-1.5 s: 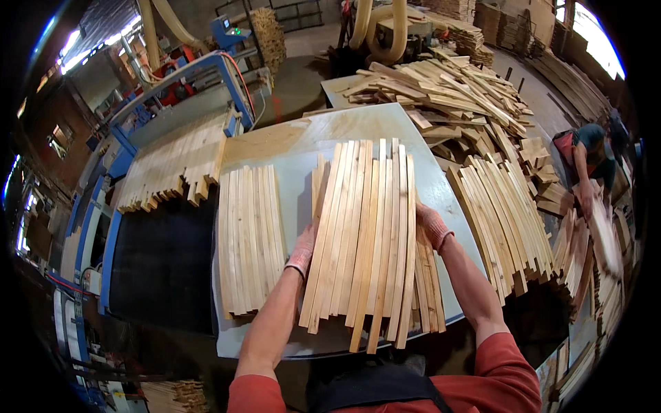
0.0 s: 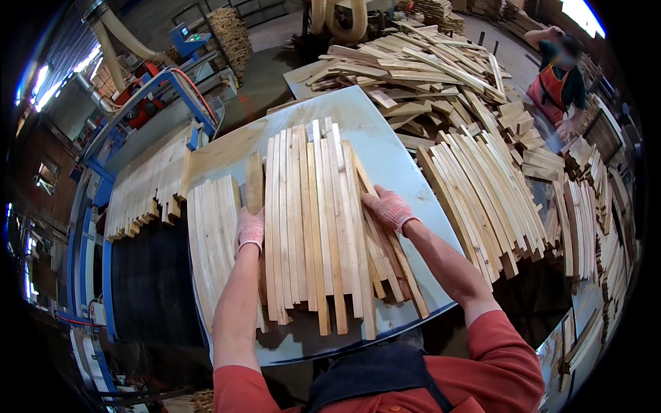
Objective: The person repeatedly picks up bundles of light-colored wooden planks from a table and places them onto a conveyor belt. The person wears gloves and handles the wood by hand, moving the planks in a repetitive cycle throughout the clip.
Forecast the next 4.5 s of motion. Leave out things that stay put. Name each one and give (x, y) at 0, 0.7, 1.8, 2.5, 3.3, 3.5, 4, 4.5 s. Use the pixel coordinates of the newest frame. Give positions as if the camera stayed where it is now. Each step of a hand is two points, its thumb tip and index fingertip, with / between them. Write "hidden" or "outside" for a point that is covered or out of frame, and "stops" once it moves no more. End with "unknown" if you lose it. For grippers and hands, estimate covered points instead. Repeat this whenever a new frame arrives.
bundle of narrow pale wooden planks: (312, 222) (305, 206) stops
wide tan wooden plank: (254, 201) (249, 219) (245, 285) (264, 356) (315, 396) (334, 399) (407, 325) (453, 294)
orange-brown wooden plank: hidden hidden (415, 264) (419, 251) (419, 251) (418, 250) (437, 256) (457, 284)
narrow light wooden plank: (389, 229) (391, 223) (376, 238) (371, 245) (372, 253) (372, 253) hidden hidden
left hand: (267, 206)/(250, 210) (251, 206)/(247, 203) (226, 280)/(239, 261) (250, 354)/(259, 343) (286, 391)/(295, 365) (308, 400)/(303, 361) (406, 314)/(408, 297) (465, 269)/(448, 262)
right hand: (364, 196)/(378, 189) (366, 192)/(371, 186) (393, 220)/(403, 206) (357, 268)/(374, 244) (408, 337)/(420, 310) (417, 327)/(439, 297) (453, 327)/(463, 295) (469, 370)/(479, 342)

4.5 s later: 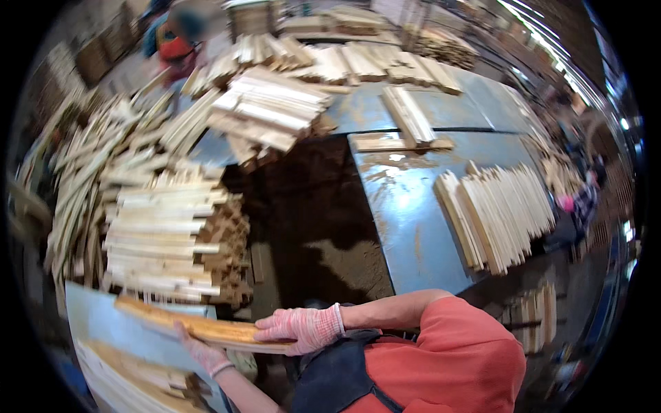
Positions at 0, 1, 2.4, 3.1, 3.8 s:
wide tan wooden plank: (201, 336) (374, 138) (400, 126) stops
orange-brown wooden plank: (198, 323) (382, 134) (396, 128) stops
left hand: (175, 322)/(183, 316) (330, 193)/(320, 192) (283, 229)/(278, 232) (256, 150)/(239, 159) (260, 144)/(245, 150)
right hand: (289, 350)/(257, 334) (389, 159)/(393, 160) (356, 131)/(360, 124) (313, 90)/(320, 91) (299, 89)/(305, 88)

